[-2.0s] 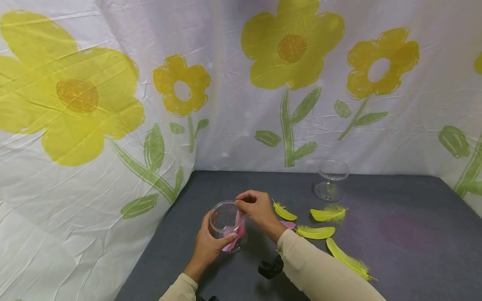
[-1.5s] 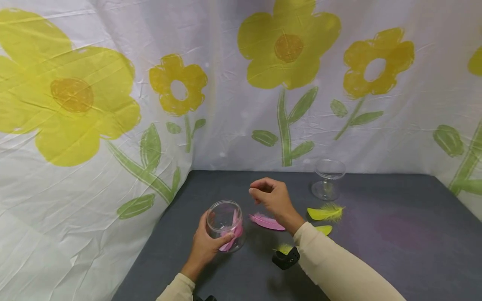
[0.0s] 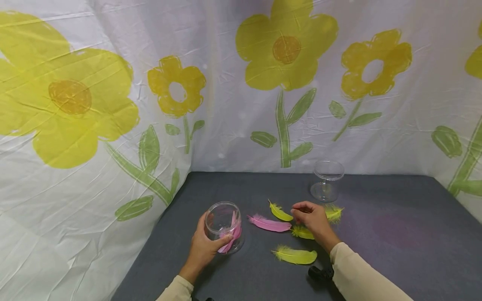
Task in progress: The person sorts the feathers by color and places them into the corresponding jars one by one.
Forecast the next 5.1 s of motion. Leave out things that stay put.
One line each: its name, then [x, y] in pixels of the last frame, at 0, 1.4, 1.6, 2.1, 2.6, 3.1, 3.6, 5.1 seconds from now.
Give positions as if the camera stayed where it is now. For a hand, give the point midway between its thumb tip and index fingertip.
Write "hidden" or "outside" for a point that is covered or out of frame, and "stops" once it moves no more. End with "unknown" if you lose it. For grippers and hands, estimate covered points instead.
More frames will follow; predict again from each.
pink feather: [270, 224] [270, 220] [272, 218] [279, 215] [269, 215] [238, 216] [216, 218] [229, 239]
right hand: [287, 208] [280, 212] [280, 207] [281, 196] [272, 186] [248, 182] [227, 191] [223, 211]

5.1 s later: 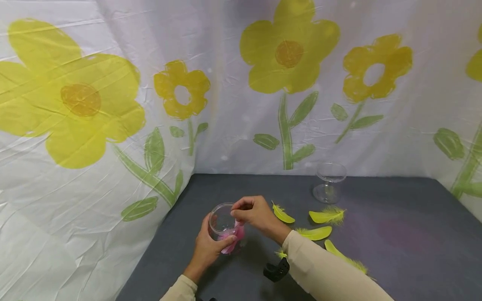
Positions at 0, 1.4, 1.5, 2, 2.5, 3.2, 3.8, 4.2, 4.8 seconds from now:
clear plastic jar: [227, 228] [240, 204] stops
clear plastic jar: [329, 182] [329, 182] [329, 182] [329, 182] [329, 182] [329, 182] [330, 183] [354, 188] [375, 206]
pink feather: [237, 232] [247, 209] [247, 207] [248, 206] hidden hidden hidden hidden hidden
left hand: [220, 222] [233, 199] [234, 197] [231, 196] [222, 203] [243, 228] [247, 232] [254, 232] [263, 229]
right hand: [227, 212] [287, 210] [289, 210] [304, 195] [334, 168] [337, 174] [332, 173] [355, 179] [379, 200]

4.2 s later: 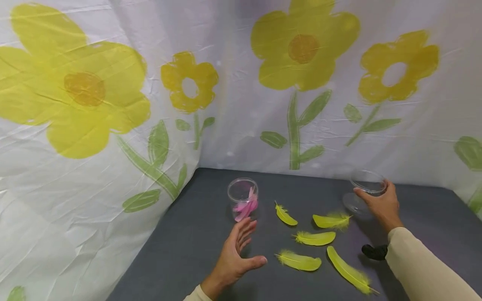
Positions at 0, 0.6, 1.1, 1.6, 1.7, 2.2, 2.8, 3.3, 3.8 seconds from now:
clear plastic jar: [364, 195] [386, 216] [385, 231] [383, 236] stops
yellow feather: [300, 262] [300, 262] [300, 262] [300, 262] [300, 262] [300, 262] [301, 259] [314, 231] [350, 212]
left hand: [254, 234] [264, 232] [267, 235] [269, 245] [270, 247] [274, 251] [274, 245] [286, 217] [319, 198]
right hand: [366, 184] [391, 209] [387, 224] [386, 228] stops

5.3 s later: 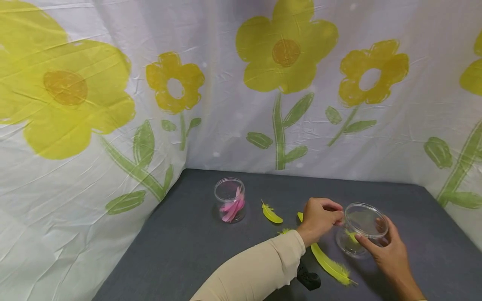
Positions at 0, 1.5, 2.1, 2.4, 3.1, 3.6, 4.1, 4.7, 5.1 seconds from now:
long yellow feather: [331, 266] [331, 264] [329, 258] [326, 248] [329, 216] [346, 214] [361, 224] [354, 237] [353, 238]
left hand: [338, 212] [310, 242] [310, 236] [309, 228] [309, 197] [327, 195] [342, 208] [347, 215] [326, 205]

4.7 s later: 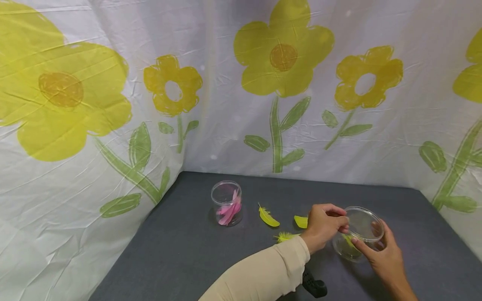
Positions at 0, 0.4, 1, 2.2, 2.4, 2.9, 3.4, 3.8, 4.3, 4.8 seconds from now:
yellow feather: [285, 237] [285, 237] [285, 237] [293, 238] [293, 235] [300, 227] [339, 217] [363, 221] [365, 230] [353, 237]
left hand: [343, 218] [323, 208] [279, 209] [274, 233] [275, 230] [285, 215] [314, 201] [335, 205] [346, 215] [332, 209]

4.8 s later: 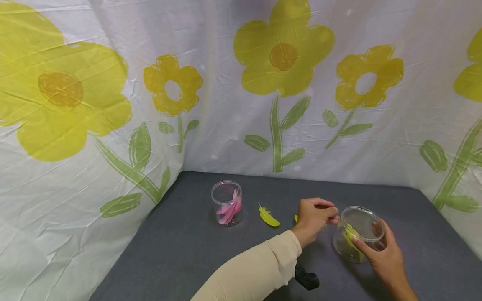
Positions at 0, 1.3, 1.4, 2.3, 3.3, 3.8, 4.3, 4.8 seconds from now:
clear plastic jar: [227, 203] [227, 202] [226, 202] [217, 203] stops
small yellow feather: [268, 217] [268, 217] [268, 217] [268, 217] [287, 199] [325, 206] [357, 219] [361, 228]
left hand: [332, 209] [264, 193] [264, 193] [256, 199] [265, 194] [299, 194] [332, 204] [341, 212]

